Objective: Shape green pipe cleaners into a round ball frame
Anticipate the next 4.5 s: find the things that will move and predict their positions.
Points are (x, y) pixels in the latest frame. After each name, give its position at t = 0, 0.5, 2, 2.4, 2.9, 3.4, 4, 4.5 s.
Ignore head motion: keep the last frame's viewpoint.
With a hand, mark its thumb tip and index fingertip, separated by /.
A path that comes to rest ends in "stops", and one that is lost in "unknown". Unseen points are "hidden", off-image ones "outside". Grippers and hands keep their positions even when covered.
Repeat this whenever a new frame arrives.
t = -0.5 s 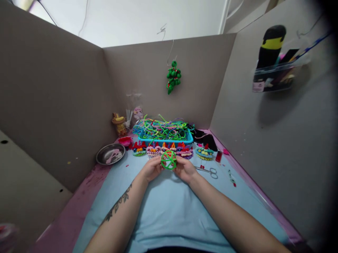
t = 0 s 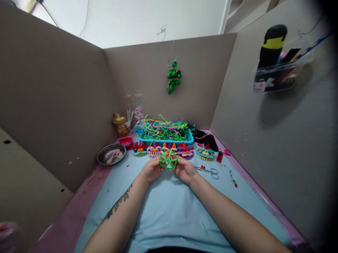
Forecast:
left hand: (163, 160)/(166, 158) (162, 160)/(166, 157) (157, 154)/(158, 155) (162, 162)/(162, 165) (161, 162)/(164, 162) (160, 157)/(162, 154) (161, 160)/(165, 155) (162, 160)/(167, 156)
right hand: (175, 159)/(175, 156) (176, 159)/(174, 156) (174, 161)/(173, 159) (172, 162)/(170, 161) (172, 161)/(170, 160) (173, 160)/(172, 157) (173, 162)/(170, 157) (175, 163)/(173, 158)

